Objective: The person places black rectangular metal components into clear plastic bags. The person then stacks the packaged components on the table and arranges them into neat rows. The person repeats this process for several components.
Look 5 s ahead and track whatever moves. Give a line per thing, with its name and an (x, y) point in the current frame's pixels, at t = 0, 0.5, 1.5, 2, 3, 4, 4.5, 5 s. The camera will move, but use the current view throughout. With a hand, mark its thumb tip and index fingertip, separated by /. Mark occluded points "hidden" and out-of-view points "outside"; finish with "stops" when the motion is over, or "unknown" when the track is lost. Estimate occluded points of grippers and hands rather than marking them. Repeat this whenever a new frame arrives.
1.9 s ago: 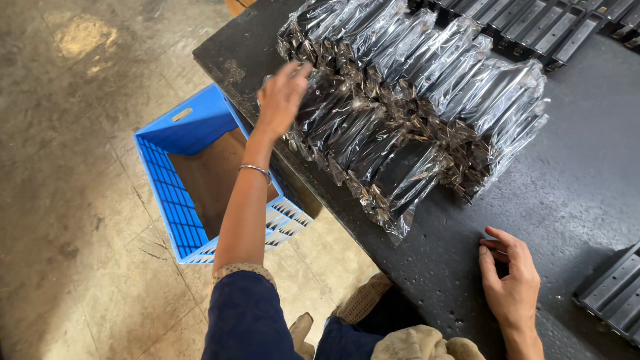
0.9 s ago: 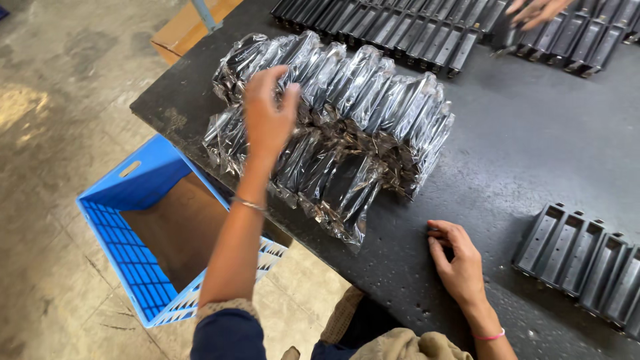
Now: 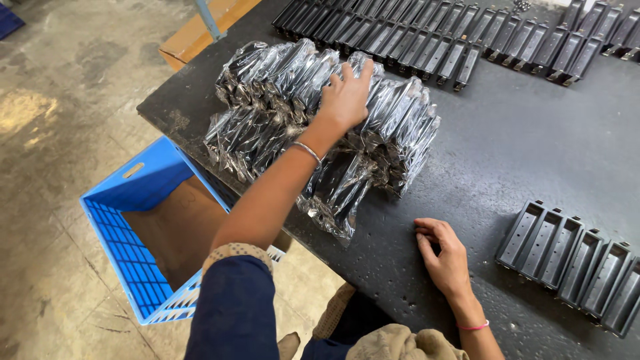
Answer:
black component wrapped in clear plastic: (354, 85) (347, 87) (373, 75) (216, 58) (201, 115) (212, 114) (211, 117) (216, 119)
left hand: (359, 109)/(366, 59) (362, 76)/(333, 69) (370, 78)/(369, 70) (224, 67)/(211, 39) (216, 123)/(209, 102) (231, 111)/(222, 94) (229, 112)/(223, 92) (211, 91)/(212, 92)
right hand: (420, 236)/(419, 221) (420, 236)/(417, 224) (424, 231)/(421, 223) (426, 232)/(423, 224) (432, 236)/(429, 231) (427, 235)/(424, 229) stops

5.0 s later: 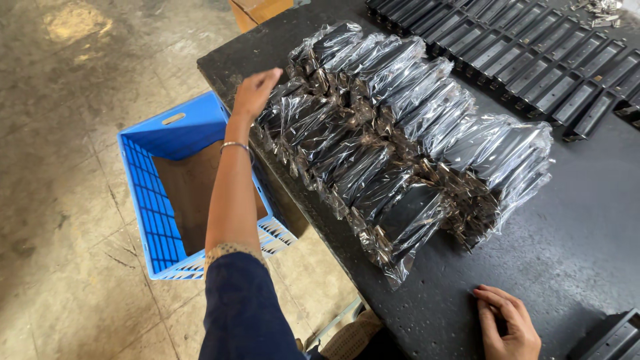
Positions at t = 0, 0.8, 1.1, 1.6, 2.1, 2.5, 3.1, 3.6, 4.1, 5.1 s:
black component wrapped in clear plastic: hidden hidden (366, 60) (366, 60) (363, 60) (363, 59) (363, 23) (300, 92) (297, 95) (290, 97)
left hand: (281, 69)/(280, 69) (253, 93)/(259, 83) (273, 66)/(264, 62) (395, 67)/(376, 38) (389, 76)/(372, 55) (390, 80)/(360, 39) (369, 43)/outside (310, 99)/(306, 72) (300, 87)/(297, 83) (243, 81)/(235, 78)

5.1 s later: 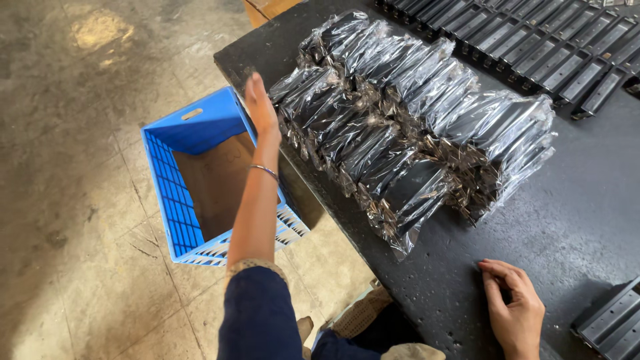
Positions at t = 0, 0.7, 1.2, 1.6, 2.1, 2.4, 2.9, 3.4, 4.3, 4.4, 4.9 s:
row of plastic-wrapped components: (358, 153) (361, 148) (356, 143) (359, 139) (363, 138) (361, 138) (364, 134) (372, 132) (367, 131) (366, 127) (362, 135)
left hand: (257, 70)/(250, 68) (271, 76)/(263, 78) (288, 107)/(274, 94) (295, 103)/(280, 91) (298, 102)/(284, 90) (330, 145)/(310, 129) (337, 135)/(313, 122) (294, 87)/(281, 80) (336, 130)/(311, 121) (336, 132)/(311, 122) (363, 113)/(346, 94)
right hand: (487, 274)/(485, 264) (483, 271)/(484, 258) (371, 214)/(360, 191) (372, 214)/(363, 193) (378, 206)/(369, 186) (379, 212)/(370, 187) (380, 209)/(373, 182) (379, 206)/(376, 182) (374, 211)/(375, 182) (377, 212)/(375, 183) (436, 208)/(487, 178)

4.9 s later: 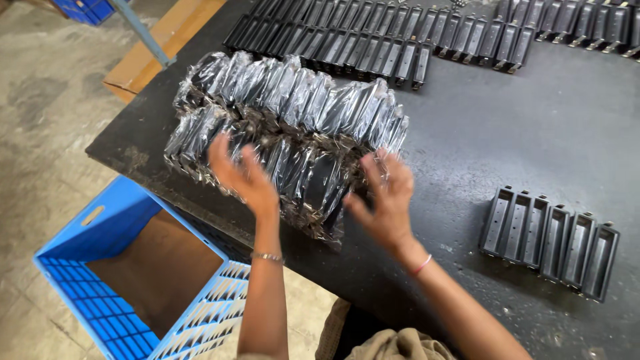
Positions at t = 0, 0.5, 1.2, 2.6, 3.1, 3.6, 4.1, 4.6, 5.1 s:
small clear plastic bag: hidden hidden hidden hidden hidden hidden hidden (629, 312) (548, 215)
left hand: (248, 148)/(228, 137) (393, 117)/(384, 83) (375, 106)/(382, 75) (490, 172)/(489, 153) (454, 153)/(458, 146) (465, 162)/(469, 157) (469, 164)/(472, 159) (622, 348)/outside (520, 188)/(514, 184)
right hand: (347, 199)/(367, 158) (361, 195)/(401, 149) (373, 198)/(402, 153) (429, 294)/(435, 268) outside outside outside outside (598, 267)/(603, 247)

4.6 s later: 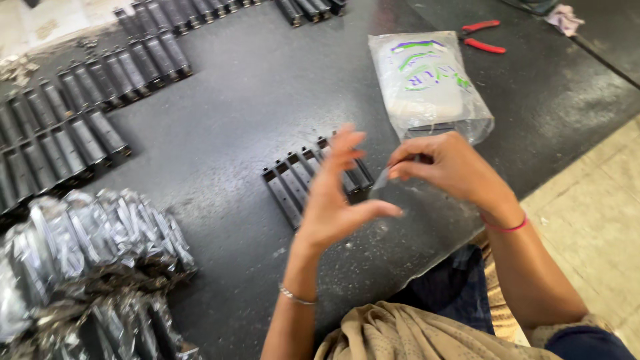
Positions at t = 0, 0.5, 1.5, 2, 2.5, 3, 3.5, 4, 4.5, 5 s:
small clear plastic bag: (381, 180) (298, 166) (288, 222) (333, 267) (332, 261) (334, 266) (332, 264) (337, 260) (357, 217) (351, 180)
left hand: (391, 215)/(356, 140) (263, 168)/(258, 169) (234, 249)/(185, 240) (304, 225)/(304, 223) (308, 220)/(317, 238) (308, 221)/(318, 232) (284, 221)/(291, 227) (288, 202)/(292, 225) (375, 230)/(380, 223) (340, 249)/(339, 246)
right hand: (396, 170)/(391, 163) (348, 170)/(344, 149) (329, 200)/(323, 197) (321, 229)/(317, 219) (323, 222)/(328, 228) (330, 218)/(334, 228) (354, 231)/(351, 236) (368, 207)/(361, 223) (358, 216)/(352, 205) (317, 208)/(335, 127)

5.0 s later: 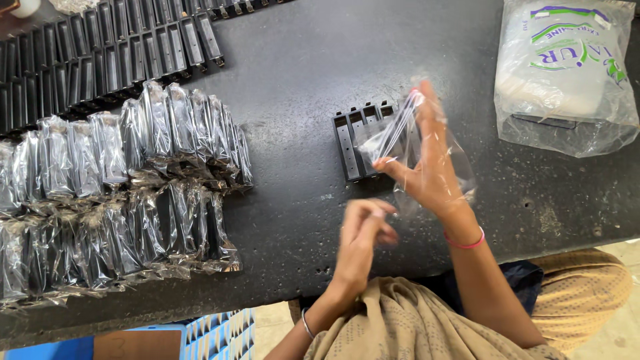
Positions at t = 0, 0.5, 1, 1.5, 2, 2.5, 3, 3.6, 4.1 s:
small clear plastic bag: (418, 150) (286, 178) (287, 198) (287, 194) (303, 188) (333, 193) (332, 201) (340, 205) (342, 227)
black rectangular component: (346, 148) (346, 148) (346, 148) (354, 185) (384, 208) (362, 212) (331, 198) (330, 209) (342, 226)
left hand: (380, 215)/(380, 212) (329, 211)/(312, 179) (292, 200)/(295, 184) (306, 206)/(302, 202) (318, 200)/(317, 194) (351, 215)/(350, 206) (374, 230)/(376, 221) (322, 209)/(338, 191) (344, 219)/(339, 218)
right hand: (373, 167)/(421, 87) (301, 190)/(286, 156) (342, 206)/(334, 192) (360, 222)/(370, 213) (420, 224)/(422, 224) (398, 221)/(395, 222) (358, 226)/(356, 215) (365, 224)/(354, 215) (405, 210)/(399, 203)

